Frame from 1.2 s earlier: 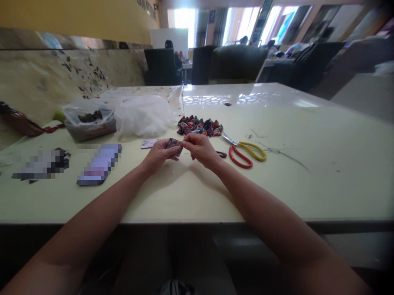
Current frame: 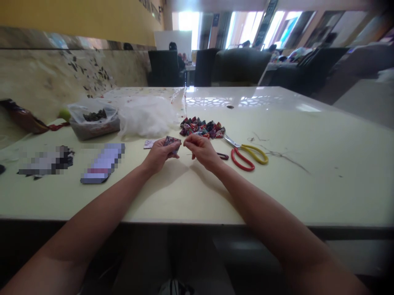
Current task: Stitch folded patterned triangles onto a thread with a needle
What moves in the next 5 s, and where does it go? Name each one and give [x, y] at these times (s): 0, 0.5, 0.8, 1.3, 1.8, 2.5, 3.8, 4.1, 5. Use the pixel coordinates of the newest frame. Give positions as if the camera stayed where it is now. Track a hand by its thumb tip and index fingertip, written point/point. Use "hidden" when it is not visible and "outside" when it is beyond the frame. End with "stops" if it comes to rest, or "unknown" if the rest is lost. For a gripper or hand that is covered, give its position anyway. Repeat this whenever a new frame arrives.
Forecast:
sewing needle with thread: [183, 143] [181, 144] [181, 144] [182, 145] [181, 145] [181, 144] [180, 147] [185, 144] [199, 131]
left hand: [183, 143]/[179, 144] [181, 142]/[176, 144] [181, 143]/[176, 145] [181, 145]/[174, 148] [182, 146]/[175, 148] [183, 145]/[179, 147] [186, 153]/[182, 153] [186, 150]/[179, 152] [182, 147]/[177, 146]
right hand: [183, 143]/[185, 146] [180, 144]/[182, 148] [181, 144]/[182, 147] [179, 145]/[182, 149] [180, 145]/[183, 149] [181, 146]/[184, 146] [183, 146]/[187, 154] [178, 142]/[183, 147] [199, 123]/[203, 131]

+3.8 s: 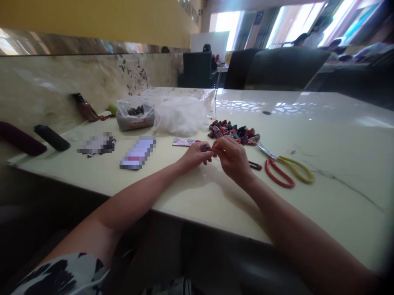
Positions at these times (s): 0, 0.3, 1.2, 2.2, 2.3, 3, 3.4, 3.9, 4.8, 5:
small patterned fabric piece: [206, 148] [203, 148] [202, 146] [190, 138] [190, 136] [192, 133] [195, 136] [196, 136] [199, 139] [201, 139]
sewing needle with thread: [212, 148] [217, 145] [236, 135] [258, 130] [259, 130] [255, 134] [253, 134] [253, 135] [230, 137] [227, 137]
left hand: [216, 155]/[211, 155] [217, 152]/[209, 153] [213, 148]/[207, 147] [198, 136]/[196, 136] [197, 134]/[195, 134] [198, 129]/[196, 132] [201, 132]/[199, 136] [202, 133]/[199, 136] [207, 137]/[206, 135] [209, 138]/[212, 132]
right hand: [215, 147]/[218, 156] [212, 143]/[215, 149] [239, 126]/[239, 135] [258, 125]/[261, 130] [258, 125]/[261, 130] [255, 124]/[259, 133] [251, 125]/[256, 134] [248, 128]/[253, 136] [229, 134]/[232, 142] [225, 136]/[229, 144]

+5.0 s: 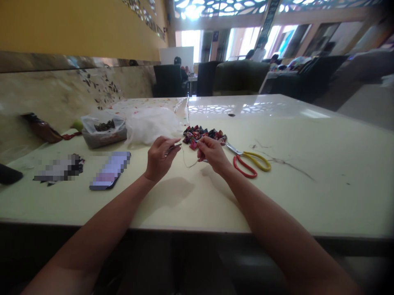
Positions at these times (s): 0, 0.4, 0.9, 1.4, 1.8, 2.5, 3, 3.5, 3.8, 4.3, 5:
sewing needle with thread: [196, 143] [195, 144] [191, 146] [187, 151] stops
left hand: [179, 146]/[181, 140] [179, 146]/[180, 146] [185, 150]/[181, 151] stops
right hand: [195, 142]/[199, 148] [195, 145]/[197, 149] [192, 146]/[194, 148] [187, 151]/[189, 154] [188, 151]/[189, 154] [188, 153]/[190, 156] stops

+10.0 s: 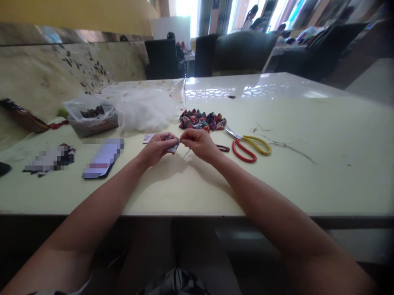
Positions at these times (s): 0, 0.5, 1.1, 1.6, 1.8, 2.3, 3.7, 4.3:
small patterned fabric piece: [172, 143] [173, 143] [176, 146] [176, 145] [176, 145] [173, 144] [170, 142] [161, 138]
sewing needle with thread: [180, 140] [180, 139] [178, 139] [183, 133] [186, 130] [198, 119] [204, 116] [243, 105]
left hand: [181, 143]/[176, 142] [181, 140]/[176, 139] [186, 144]/[180, 146] [183, 150]/[177, 151] [182, 144]/[178, 144] [180, 140]/[178, 139] [178, 139]/[172, 138] [167, 135]/[164, 135]
right hand: [181, 141]/[181, 143] [182, 139]/[184, 142] [182, 140]/[179, 145] [176, 144]/[174, 150] [183, 128]/[184, 132] [196, 113]/[202, 118] [201, 107]/[206, 113] [241, 92]/[240, 100]

